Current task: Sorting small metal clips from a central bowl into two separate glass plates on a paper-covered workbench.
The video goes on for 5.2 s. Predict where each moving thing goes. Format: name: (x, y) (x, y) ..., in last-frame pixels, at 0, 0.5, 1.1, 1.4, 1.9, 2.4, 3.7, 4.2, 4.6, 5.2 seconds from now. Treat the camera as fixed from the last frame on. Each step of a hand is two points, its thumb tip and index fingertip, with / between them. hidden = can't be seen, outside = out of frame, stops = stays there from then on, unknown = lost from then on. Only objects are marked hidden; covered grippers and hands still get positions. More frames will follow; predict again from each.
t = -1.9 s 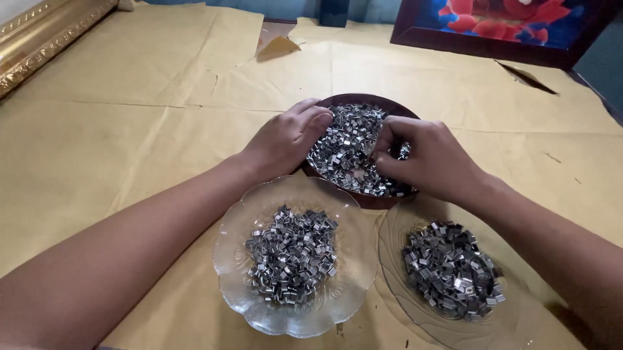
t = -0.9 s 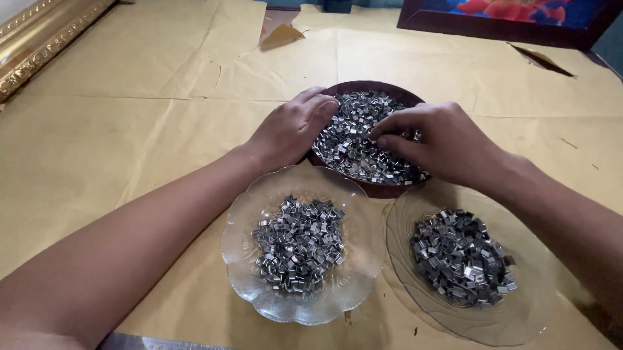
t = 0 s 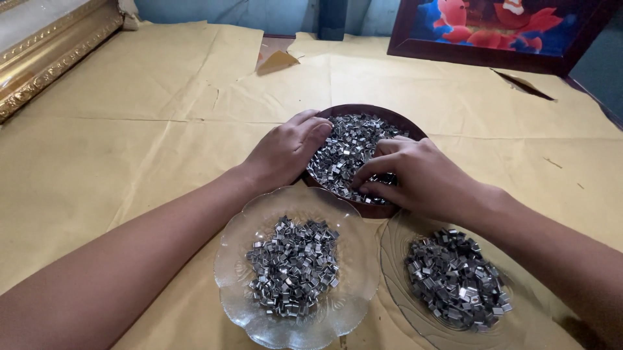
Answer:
small silver metal clip: hidden hidden hidden hidden hidden hidden (362, 181) (356, 192) (343, 223) hidden
right hand: (364, 190)/(362, 187) (359, 188)/(362, 181) (368, 171)/(362, 173) (365, 175)/(361, 170) (364, 187)/(365, 182) (363, 177)/(369, 171) (364, 191)/(376, 196) (362, 195)/(373, 210) (349, 223)/(368, 238) (390, 203)/(409, 210)

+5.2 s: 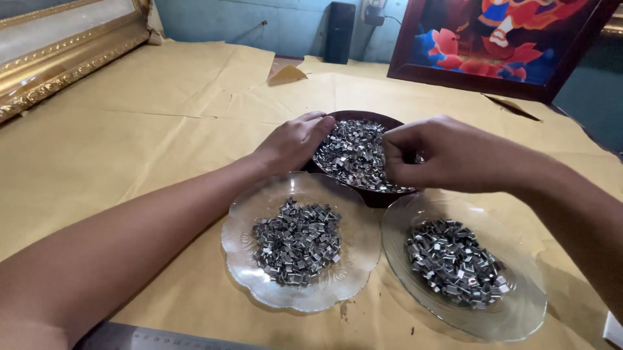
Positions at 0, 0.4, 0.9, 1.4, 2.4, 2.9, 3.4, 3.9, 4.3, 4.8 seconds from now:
small silver metal clip: hidden (415, 181) (429, 208) hidden hidden hidden hidden hidden hidden hidden
left hand: (330, 119)/(331, 119) (334, 118)/(334, 118) (334, 116)/(338, 125) (332, 114)/(334, 120) (332, 117)/(335, 121) (331, 120)/(335, 121) (332, 119)/(336, 123) (336, 126)/(341, 122) (359, 138)/(361, 135) (352, 139)/(355, 137)
right hand: (392, 176)/(410, 179) (421, 179)/(413, 191) (437, 210)/(412, 211) (386, 152)/(378, 155) (396, 155)/(395, 165) (418, 174)/(424, 185) (426, 174)/(425, 187) (395, 129)/(393, 125) (438, 82)/(396, 90) (431, 87)/(387, 107)

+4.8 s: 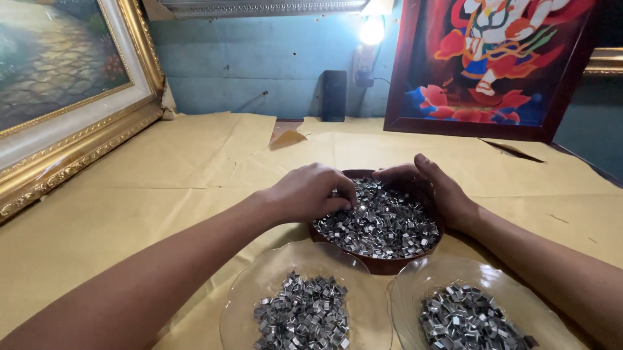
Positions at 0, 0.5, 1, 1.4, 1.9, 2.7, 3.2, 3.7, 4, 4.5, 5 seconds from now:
small silver metal clip: hidden (354, 196) (356, 207) (359, 211) (368, 209) hidden hidden hidden hidden hidden hidden
left hand: (348, 208)/(352, 204) (353, 198)/(356, 190) (354, 218)/(359, 201) (352, 224)/(359, 207) (367, 213)/(375, 203) (364, 236)/(369, 235) (368, 238)/(374, 236) (367, 246)/(370, 245) (363, 240)/(370, 240) (368, 229)/(368, 229) (368, 247)/(381, 231)
right hand: (421, 153)/(381, 171) (417, 155)/(379, 174) (413, 157)/(378, 174) (413, 158)/(377, 174) (414, 162)/(378, 178) (416, 160)/(382, 174) (418, 156)/(379, 168) (408, 160)/(375, 174) stops

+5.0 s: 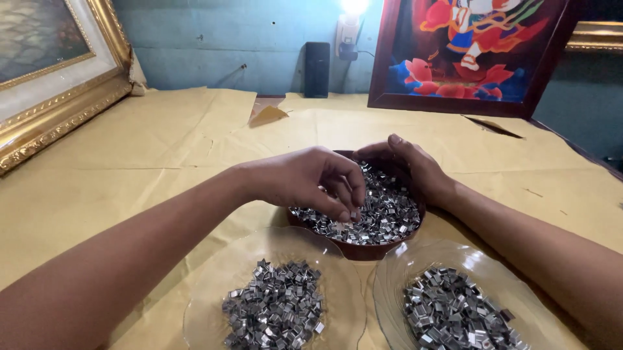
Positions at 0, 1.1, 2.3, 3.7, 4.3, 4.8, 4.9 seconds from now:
left hand: (348, 227)/(361, 210) (347, 218)/(361, 213) (350, 219)/(358, 220) (349, 219)/(352, 215) (337, 242)/(352, 237) (335, 221)/(338, 222) (336, 224)/(339, 224)

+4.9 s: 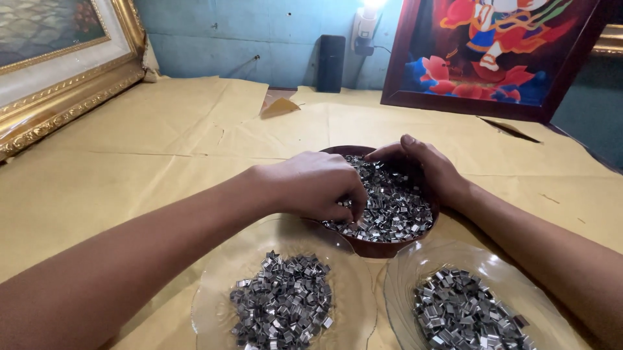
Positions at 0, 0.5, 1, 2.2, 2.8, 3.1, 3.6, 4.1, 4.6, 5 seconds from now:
left hand: (351, 219)/(354, 219) (371, 204)/(376, 197) (366, 213)/(377, 198) (361, 211)/(367, 212) (341, 233)/(364, 222) (339, 208)/(347, 210) (347, 216)/(350, 215) (347, 215)/(360, 205) (353, 226)/(360, 218) (338, 224)/(357, 222)

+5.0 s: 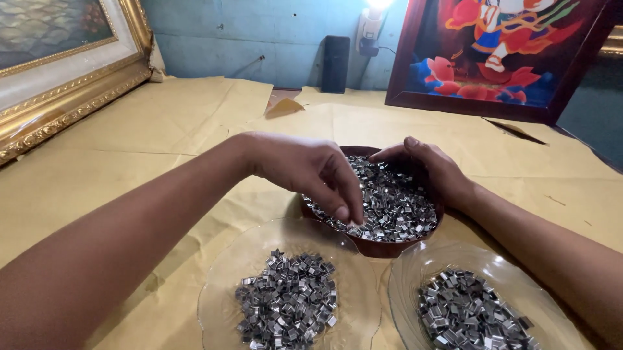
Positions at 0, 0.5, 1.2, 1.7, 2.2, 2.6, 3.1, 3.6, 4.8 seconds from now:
left hand: (347, 223)/(366, 222) (347, 215)/(359, 218) (363, 208)/(370, 207) (367, 212)/(374, 212) (365, 232)/(368, 229) (368, 228)/(370, 225) (358, 223)/(369, 211) (434, 221)/(450, 200) (368, 229)/(369, 226)

